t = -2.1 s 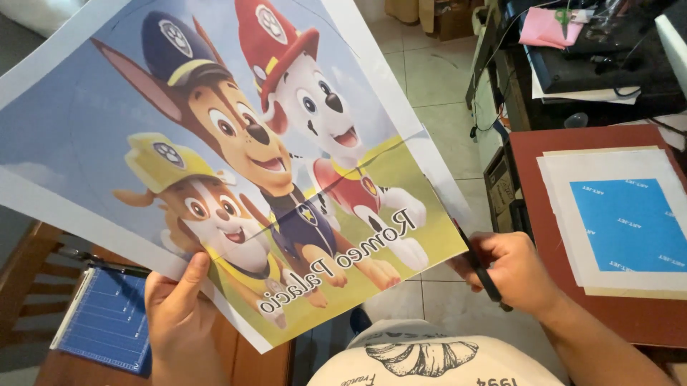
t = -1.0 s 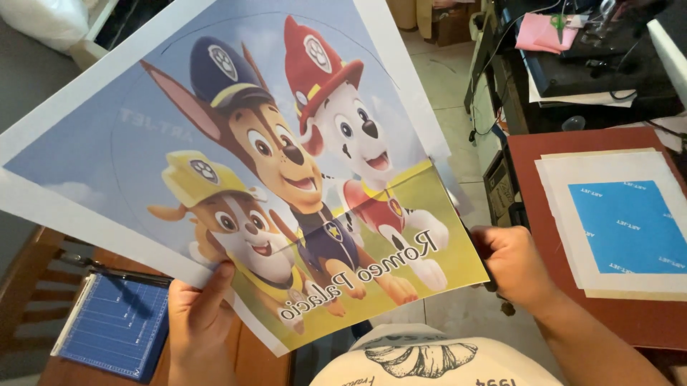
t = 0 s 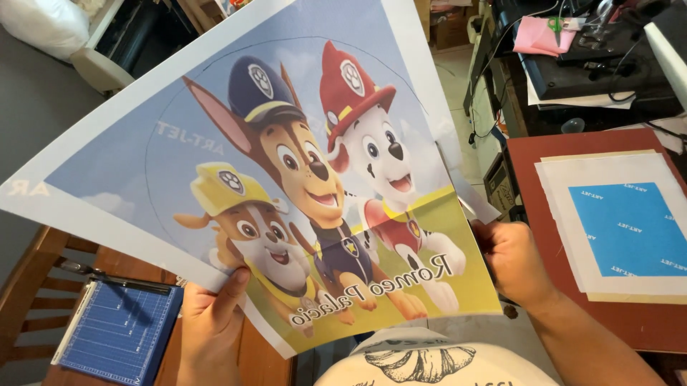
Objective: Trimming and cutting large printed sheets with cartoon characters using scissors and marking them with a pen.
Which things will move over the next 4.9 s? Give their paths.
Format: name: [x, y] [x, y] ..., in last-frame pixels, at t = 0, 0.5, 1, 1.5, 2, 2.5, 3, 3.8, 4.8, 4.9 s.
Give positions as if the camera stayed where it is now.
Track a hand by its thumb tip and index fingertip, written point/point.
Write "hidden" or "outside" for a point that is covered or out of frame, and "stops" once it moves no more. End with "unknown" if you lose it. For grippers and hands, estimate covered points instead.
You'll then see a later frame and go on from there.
Paw Patrol printed sheet: [298, 182] [320, 189] [332, 198] [334, 197] [344, 202] [353, 202] [361, 212] [371, 208] [390, 220] [389, 220]
black and red scissors: [474, 238] [483, 218] [493, 205] [501, 194] [509, 184] [529, 170] [537, 170] [553, 145] [583, 133] [586, 133]
left hand: [244, 270]/[238, 236] [255, 273]/[244, 232] [262, 273]/[260, 238] [259, 270]/[263, 239] [265, 269]/[274, 246] [265, 268]/[277, 243] [271, 268]/[287, 249] [281, 257]/[298, 235] [290, 251]/[304, 250] [291, 250]/[306, 249]
right hand: [455, 250]/[448, 240] [453, 243]/[449, 222] [457, 244]/[454, 200] [481, 221]/[475, 204] [504, 218]/[510, 224] [510, 206]/[548, 216] [523, 210]/[550, 214] [547, 183]/[576, 197] [580, 183]/[623, 188] [583, 183]/[619, 184]

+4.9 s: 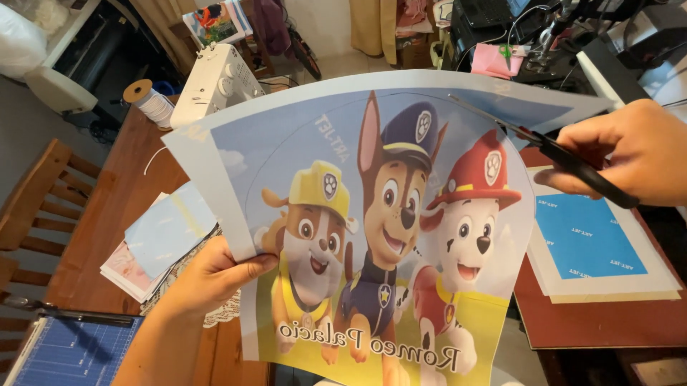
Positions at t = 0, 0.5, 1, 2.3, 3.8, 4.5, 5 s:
Paw Patrol printed sheet: [367, 227] [374, 225] [385, 231] [390, 233] [310, 193] [260, 191] [237, 201]
black and red scissors: [539, 142] [553, 136] [563, 135] [571, 124] [427, 263] [405, 251] [410, 246]
left hand: [271, 260]/[286, 259] [275, 256]/[289, 256] [286, 253]/[297, 257] [289, 240]/[303, 243] [307, 261]/[302, 234] [284, 264]/[269, 239] [275, 287]/[256, 257]
right hand: [540, 186]/[569, 186] [554, 177]/[568, 176] [560, 179]/[581, 170] [569, 164]/[606, 161] [408, 269]/[421, 275] [390, 272]/[397, 284] [388, 271]/[386, 269]

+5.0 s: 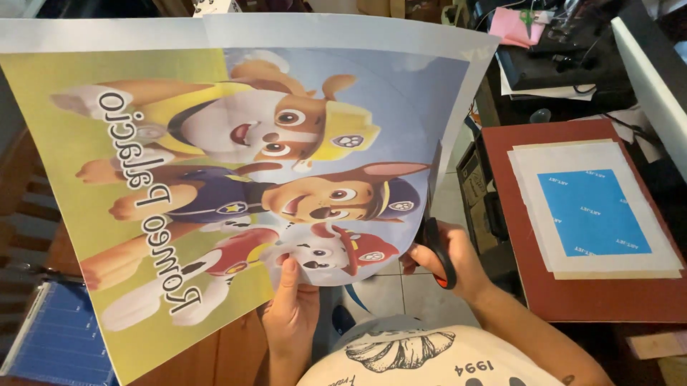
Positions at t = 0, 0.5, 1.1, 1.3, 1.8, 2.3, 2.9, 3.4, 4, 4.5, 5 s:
Paw Patrol printed sheet: [249, 172] [248, 172] [246, 175] [246, 178] [261, 198] [269, 204] [278, 189] [272, 195] [284, 188] [281, 190] [294, 194]
black and red scissors: [430, 223] [432, 220] [434, 221] [434, 221] [447, 214] [461, 208] [472, 209] [479, 205] [494, 202] [497, 198] [506, 195]
left hand: [290, 262]/[269, 230] [290, 266]/[264, 234] [290, 266]/[263, 235] [290, 266]/[262, 234] [299, 283]/[269, 253] [303, 288]/[280, 259] [301, 278]/[280, 248] [295, 284]/[276, 254] [300, 280]/[279, 252] [297, 280]/[280, 257] [303, 280]/[292, 250]
right hand: [407, 248]/[403, 245] [409, 247]/[411, 248] [414, 243]/[418, 248] [417, 240]/[423, 252] [427, 240]/[424, 235] [447, 234]/[452, 241] [455, 235]/[451, 235] [471, 229]/[481, 243] [497, 232]/[494, 229] [493, 222]/[516, 236] [497, 217]/[509, 227]

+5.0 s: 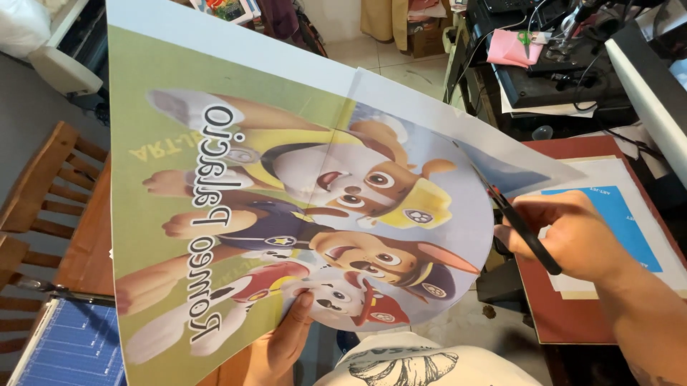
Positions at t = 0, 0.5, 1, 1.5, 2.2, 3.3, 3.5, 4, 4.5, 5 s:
Paw Patrol printed sheet: [298, 209] [309, 211] [305, 209] [312, 213] [333, 215] [357, 220] [370, 225] [376, 224] [389, 230] [405, 241]
black and red scissors: [508, 209] [513, 208] [514, 203] [515, 208] [510, 211] [510, 205] [510, 200] [508, 184] [505, 172] [511, 163]
left hand: [306, 294]/[296, 264] [310, 296]/[300, 270] [300, 292]/[293, 264] [295, 294]/[284, 260] [298, 295]/[292, 257] [309, 292]/[299, 249] [314, 286]/[321, 266] [321, 284]/[333, 272] [330, 288]/[340, 275] [342, 289]/[346, 265]
right hand: [500, 232]/[513, 242] [510, 233]/[512, 237] [510, 226]/[536, 241] [509, 232]/[510, 227] [507, 238]/[508, 237] [529, 231]/[511, 233] [513, 234]/[514, 235] [504, 215]/[512, 227] [494, 207]/[500, 216] [489, 200]/[484, 187]

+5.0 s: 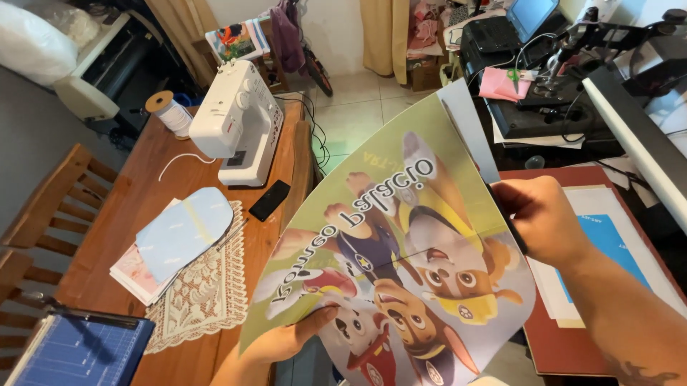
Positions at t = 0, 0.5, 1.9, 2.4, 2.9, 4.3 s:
Paw Patrol printed sheet: [392, 259] [400, 261] [106, 197] [131, 180] [108, 190] [108, 190]
black and red scissors: [492, 188] [501, 154] [284, 199] [319, 225] [298, 212] [238, 198]
light blue rounded taped sheet: [184, 233] [184, 233] [184, 233] [184, 233] [177, 221] [145, 165]
left hand: [333, 307]/[338, 284] [353, 302]/[366, 295] [153, 212]/[147, 215] [164, 188]/[163, 192] [148, 249]/[139, 250] [199, 265]/[184, 257]
right hand: [473, 223]/[468, 210] [484, 201]/[479, 186] [275, 220]/[278, 209] [316, 222]/[318, 219] [285, 223]/[296, 219] [249, 198]/[250, 194]

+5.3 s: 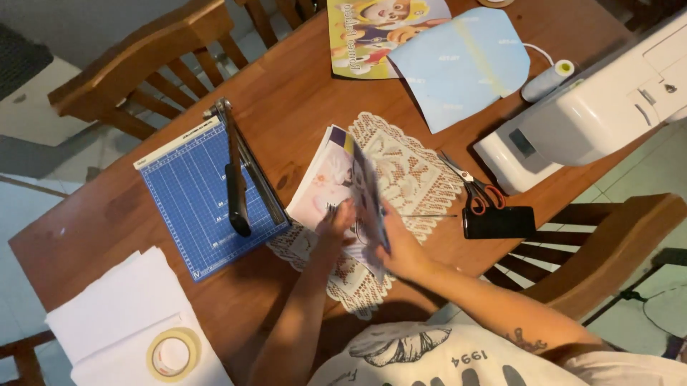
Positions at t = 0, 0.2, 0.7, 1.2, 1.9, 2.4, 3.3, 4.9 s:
black and red scissors: [473, 184] [473, 184] [473, 184] [473, 184] [473, 184] [470, 183] [465, 180] [449, 348]
stack of blue-backed printed sheets: [354, 193] [342, 230] [347, 240] [359, 247] [342, 251] [341, 239] [395, 211] hidden
purple and yellow Boca Juniors sheet: hidden hidden hidden hidden [389, 227] [489, 181] [356, 264] [299, 269]
left hand: [348, 220]/[344, 202] [325, 220]/[337, 210] [353, 248]/[350, 241] [365, 254]/[365, 280] [342, 270]/[333, 236] [368, 252]/[364, 246] [368, 303]/[360, 308] [310, 338]/[320, 363]
right hand: [377, 245]/[378, 215] [370, 282]/[373, 272] [364, 261]/[369, 233] [364, 277]/[371, 235] [413, 218]/[414, 225] [539, 197]/[529, 196] [477, 193]/[485, 187] [414, 350]/[424, 352]

